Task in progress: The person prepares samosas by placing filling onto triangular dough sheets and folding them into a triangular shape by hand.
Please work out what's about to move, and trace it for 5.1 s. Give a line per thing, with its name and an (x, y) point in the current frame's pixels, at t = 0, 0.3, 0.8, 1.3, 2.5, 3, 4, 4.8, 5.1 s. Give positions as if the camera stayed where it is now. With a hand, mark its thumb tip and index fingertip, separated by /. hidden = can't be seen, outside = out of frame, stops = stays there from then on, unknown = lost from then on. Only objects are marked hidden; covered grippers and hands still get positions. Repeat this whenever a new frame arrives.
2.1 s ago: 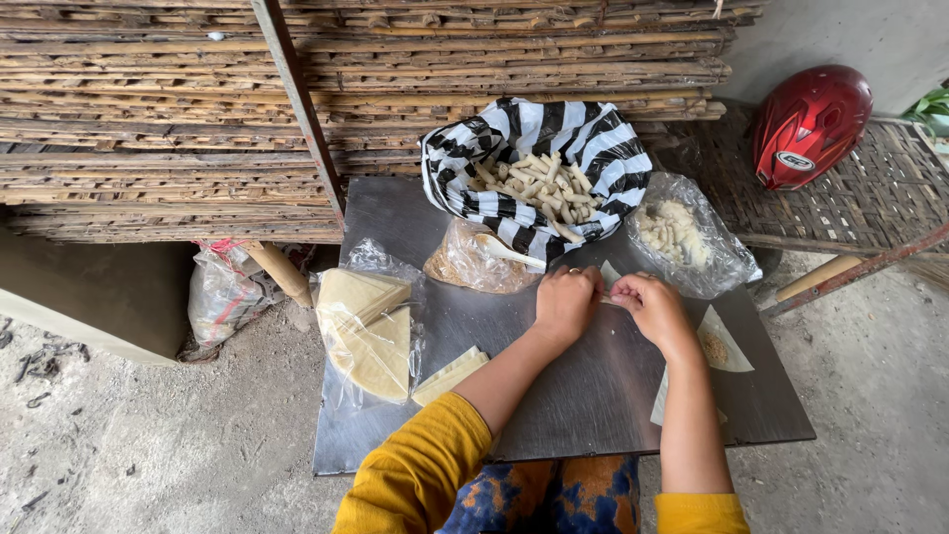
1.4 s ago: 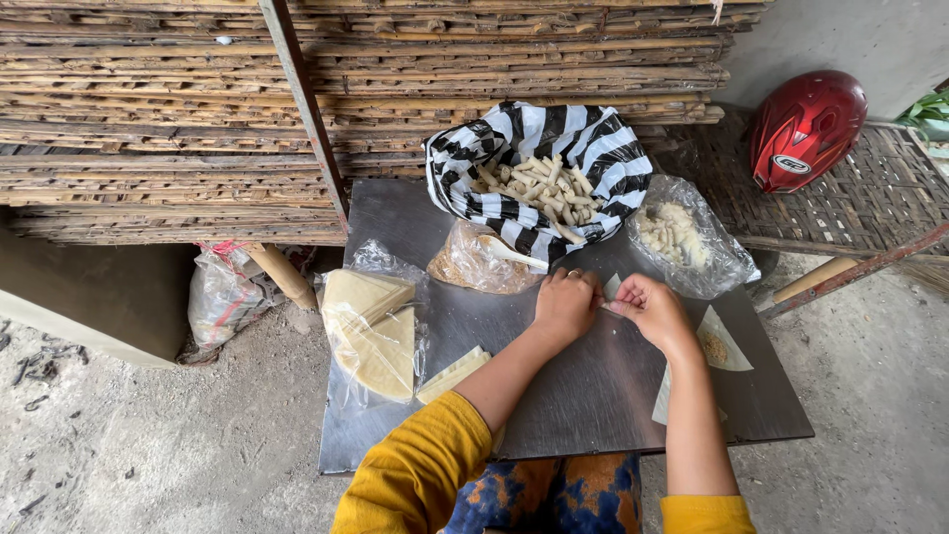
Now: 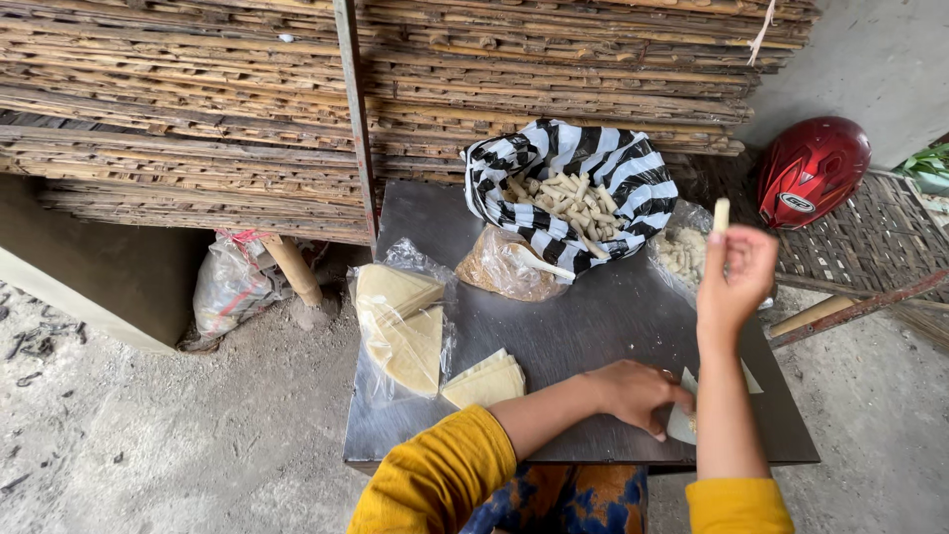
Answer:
triangular dough sheet with filling: (685, 414) (680, 415) (668, 424) (658, 418) (662, 422) (653, 414) stops
left hand: (660, 440)/(678, 417) (667, 426)/(667, 414) (661, 416)/(643, 374) (636, 411)/(627, 397) (643, 439)/(654, 426) (651, 429)/(651, 420) (650, 415)/(646, 407) (654, 420)/(646, 402) (649, 403)/(637, 377)
right hand: (697, 237)/(712, 232) (658, 292)/(660, 272) (714, 433)/(720, 433) (686, 438)/(692, 435) (682, 436)/(687, 417) (656, 430)/(671, 411) (659, 420)/(664, 418) (665, 430)/(668, 419) (676, 456)/(674, 409)

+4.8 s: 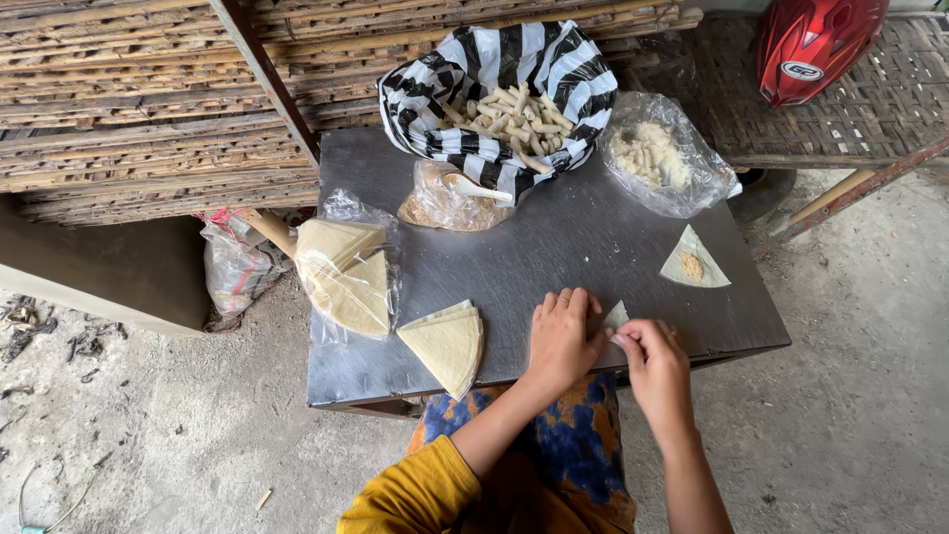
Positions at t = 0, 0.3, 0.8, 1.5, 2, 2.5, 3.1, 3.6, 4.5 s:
triangular dough sheet with filling: (612, 325) (613, 323) (633, 301) (443, 102) hidden hidden hidden hidden hidden
triangular dough sheet with filling: (691, 264) (691, 264) (694, 258) (696, 261) (689, 261) (688, 262) (638, 294) (552, 320) (547, 319)
left hand: (605, 331)/(595, 315) (591, 315)/(576, 292) (616, 319)/(620, 289) (486, 120)/(476, 115) (640, 263)/(614, 239) (657, 259)/(637, 244) (602, 300)/(601, 283) (530, 330)/(524, 316) (527, 330)/(522, 311)
right hand: (621, 339)/(624, 328) (634, 363)/(628, 317) (683, 299)/(685, 265) (726, 272)/(729, 266) (716, 272)/(723, 274) (711, 278)/(716, 279) (659, 307)/(664, 308) (598, 298)/(591, 287) (592, 318)/(563, 295)

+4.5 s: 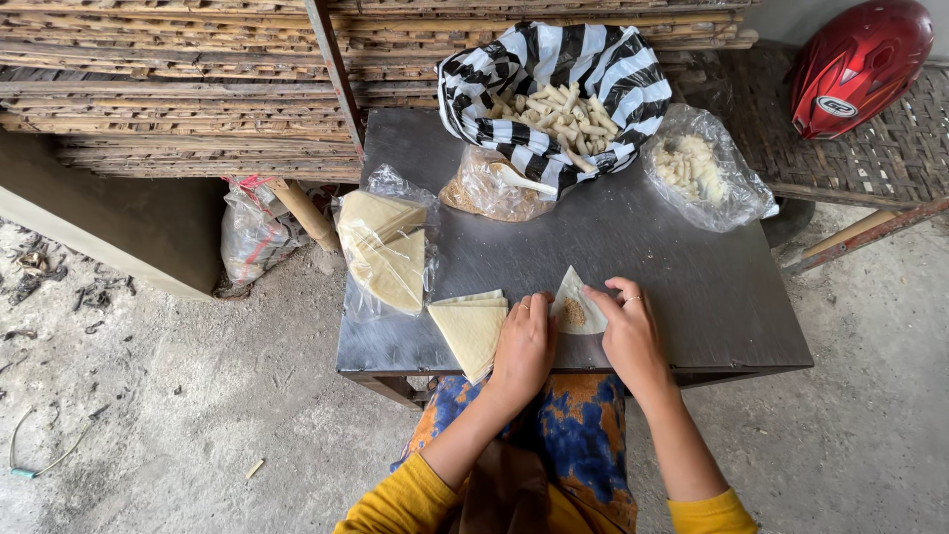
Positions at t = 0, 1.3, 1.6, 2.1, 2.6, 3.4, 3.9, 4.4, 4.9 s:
left hand: (550, 318)/(548, 299) (549, 326)/(548, 301) (548, 324)/(547, 300) (547, 324)/(547, 301) (553, 338)/(552, 310) (564, 317)/(558, 297) (557, 325)/(556, 318) (560, 308)/(552, 298) (561, 314)/(554, 305)
right hand: (614, 315)/(588, 289) (604, 334)/(579, 310) (606, 340)/(578, 317) (631, 357)/(603, 334) (594, 338)/(606, 332) (576, 319)/(584, 306) (577, 326)/(577, 317) (587, 306)/(591, 300) (586, 303)/(587, 297)

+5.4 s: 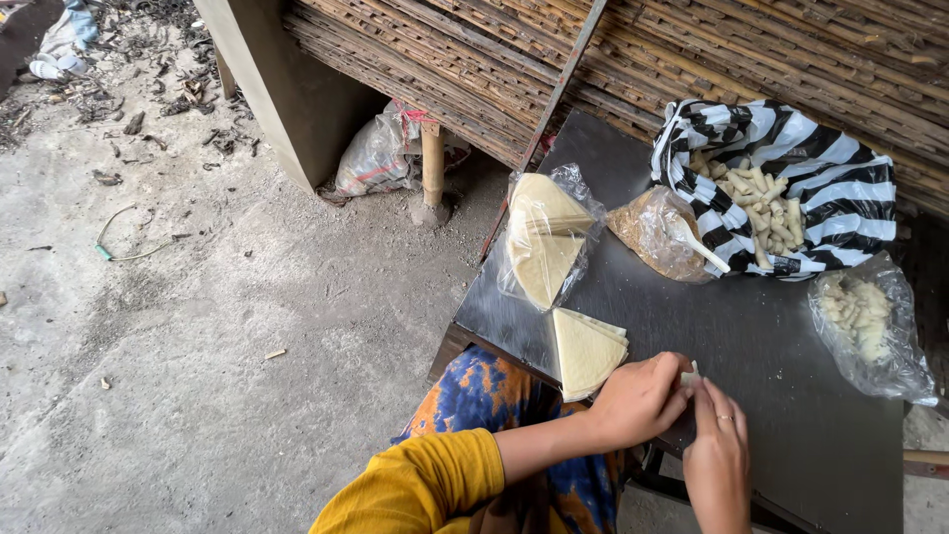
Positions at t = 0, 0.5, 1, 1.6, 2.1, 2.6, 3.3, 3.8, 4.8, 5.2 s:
triangular dough sheet with filling: (690, 378) (698, 369) (810, 225) hidden hidden hidden hidden hidden hidden hidden
loose stack of triangular dough sheets: (586, 350) (589, 346) (599, 350) (588, 356) (591, 358) (696, 284) (730, 251) (730, 261) (633, 324) (623, 330)
left hand: (687, 396)/(684, 370) (611, 397)/(603, 368) (590, 409)/(619, 361) (598, 393)/(586, 383) (616, 369)/(612, 348) (708, 300)/(693, 272) (722, 262)/(728, 245) (728, 268)/(735, 246) (641, 331)/(639, 304) (638, 335)/(634, 308)
right hand: (705, 434)/(701, 379) (706, 385)/(709, 353) (832, 249)/(843, 230) (613, 345)/(612, 314) (602, 367)/(612, 346) (719, 291)/(742, 272) (721, 288)/(743, 274) (741, 287)/(750, 278) (660, 340)/(654, 333) (709, 304)/(699, 305)

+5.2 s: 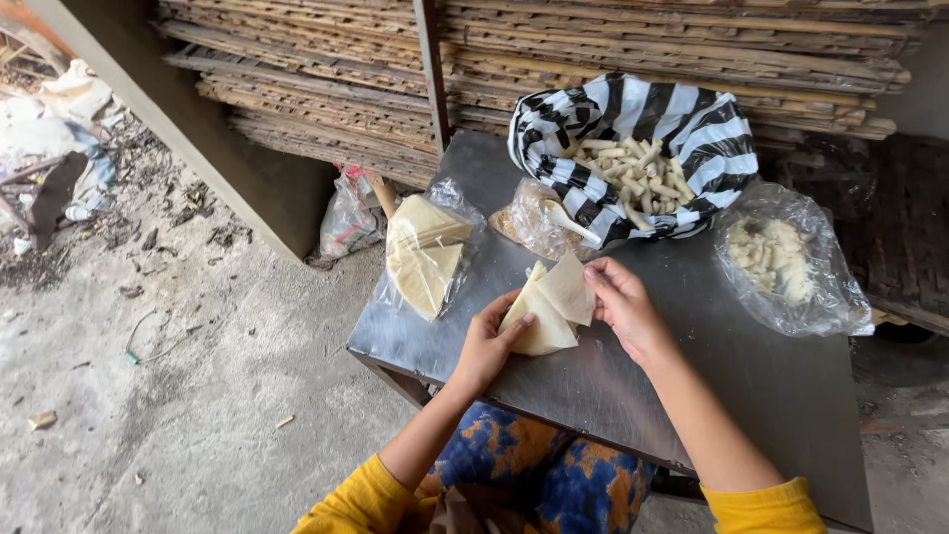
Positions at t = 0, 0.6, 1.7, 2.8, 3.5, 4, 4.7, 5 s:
loose stack of triangular dough sheets: (537, 317) (516, 312) (518, 310) (515, 315) (521, 319) (521, 323) (523, 328) (528, 331)
thin triangular dough sheet: (569, 288) (591, 291) (599, 322) (583, 360) (669, 278) (632, 292) (633, 300) (639, 299)
left hand: (530, 316)/(530, 293) (503, 313)/(506, 293) (507, 309)/(508, 289) (504, 315)/(506, 293) (511, 322)/(514, 300) (510, 323)/(516, 301) (515, 329)/(518, 305) (520, 331)/(523, 307)
right hand: (593, 273)/(587, 276) (601, 318)/(589, 311) (613, 348)/(601, 337) (593, 394)/(584, 372) (683, 311)/(685, 308) (638, 314)/(642, 312) (621, 321)/(642, 298) (627, 323)/(640, 311)

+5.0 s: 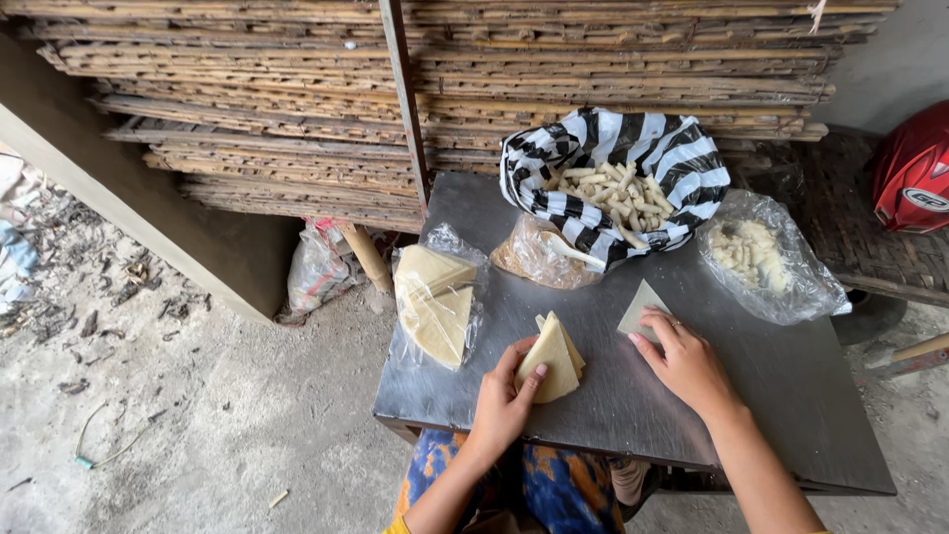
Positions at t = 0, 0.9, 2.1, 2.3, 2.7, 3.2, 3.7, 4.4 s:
loose stack of triangular dough sheets: (550, 363) (558, 368) (619, 314) (622, 311) (618, 313) (621, 316) (595, 288) (592, 285)
left hand: (543, 365)/(540, 339) (551, 371)/(551, 351) (595, 296)/(612, 297) (598, 299)/(615, 290) (595, 297)/(612, 285) (626, 325)/(617, 286) (592, 288)/(582, 261) (586, 284)/(583, 266)
right hand: (636, 337)/(646, 323) (661, 324)/(662, 317) (616, 345)/(621, 335) (617, 342)/(621, 332) (615, 346)/(620, 335) (655, 328)/(652, 324) (674, 325)/(662, 303) (652, 344)/(633, 328)

